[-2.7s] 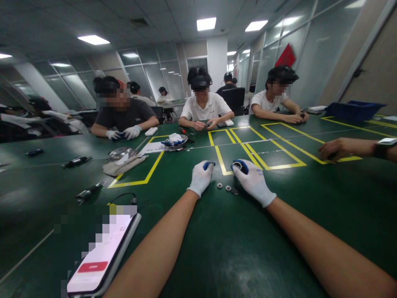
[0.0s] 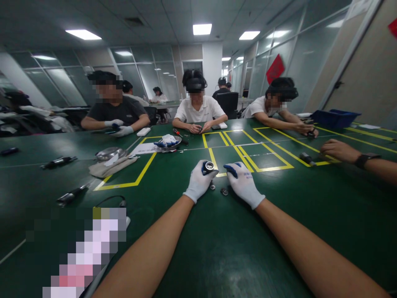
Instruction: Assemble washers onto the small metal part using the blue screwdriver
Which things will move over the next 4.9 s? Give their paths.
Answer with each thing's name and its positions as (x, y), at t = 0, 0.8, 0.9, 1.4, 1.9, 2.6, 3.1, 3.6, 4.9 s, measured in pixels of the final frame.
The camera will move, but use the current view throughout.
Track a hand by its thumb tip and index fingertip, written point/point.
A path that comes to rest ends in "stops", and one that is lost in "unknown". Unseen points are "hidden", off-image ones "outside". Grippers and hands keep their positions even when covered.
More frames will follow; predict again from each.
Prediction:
blue-handled tool: (231, 170) (235, 168) (234, 168) (226, 170) (223, 173) (221, 173) (221, 177) (220, 179) (218, 179)
black cylindrical motor: (208, 167) (200, 164) (203, 165) (212, 170) (212, 171) (211, 171) (209, 171) stops
round metal washer: (210, 166) (201, 161) (204, 162) (215, 169) (214, 171) (214, 170) (212, 170) stops
left hand: (218, 171)/(211, 164) (208, 164)/(205, 159) (212, 167)/(208, 161) (218, 176)/(213, 167) (215, 176)/(217, 167) (214, 175)/(216, 166) (213, 174)/(215, 168) stops
right hand: (229, 171)/(225, 166) (233, 169)/(231, 165) (232, 169)/(230, 164) (224, 171)/(219, 166) (219, 174)/(217, 170) (219, 175)/(216, 171) (217, 180)/(213, 176) stops

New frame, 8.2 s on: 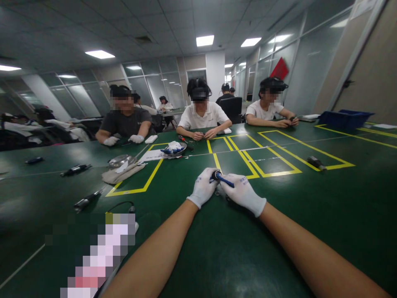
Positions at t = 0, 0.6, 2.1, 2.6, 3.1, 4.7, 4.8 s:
blue-handled tool: (225, 181) (227, 183) hidden hidden (282, 160) (248, 169) (248, 171)
black cylindrical motor: (215, 175) (215, 176) (212, 174) (211, 174) (211, 174) (243, 170) (242, 171)
black cylindrical motor: (87, 200) (87, 200) (87, 200) hidden hidden (143, 164) (158, 161)
round metal washer: (217, 175) (218, 176) (214, 173) (215, 173) (214, 173) (244, 169) (244, 169)
left hand: (216, 179)/(220, 172) (218, 181)/(221, 173) (217, 178)/(214, 171) (219, 177)/(215, 171) (217, 177)/(214, 171) (155, 168)/(150, 165) (163, 167)/(160, 162)
right hand: (221, 182)/(218, 182) (223, 184)/(219, 183) (292, 162)/(305, 157) (289, 158)/(314, 154) (276, 162)/(283, 158) (241, 174)/(243, 163) (240, 175)/(241, 166)

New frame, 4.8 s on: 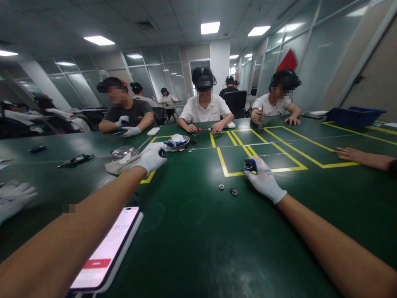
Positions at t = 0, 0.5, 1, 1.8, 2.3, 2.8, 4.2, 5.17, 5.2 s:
blue-handled tool: (253, 166) (250, 167) (253, 167) hidden hidden hidden (235, 169) (228, 175) (228, 175)
black cylindrical motor: (249, 166) (249, 167) (252, 165) (276, 162) (287, 163) (299, 160) hidden hidden hidden
black cylindrical motor: (162, 152) (200, 160) (203, 164) (210, 168) (208, 168) (214, 169) (217, 170) (215, 173) (215, 174)
left hand: (167, 159)/(163, 154) (201, 166)/(198, 161) (204, 170)/(201, 165) (210, 172)/(207, 167) (210, 173)/(208, 168) (214, 172)/(212, 168) (222, 173)/(221, 166) (219, 176)/(223, 169) (219, 176)/(223, 169)
right hand: (245, 170)/(246, 160) (246, 171)/(244, 161) (252, 171)/(247, 162) (277, 165)/(274, 160) (292, 157)/(288, 159) (259, 165)/(260, 165) (228, 170)/(227, 169) (223, 175)/(221, 179) (223, 175)/(222, 179)

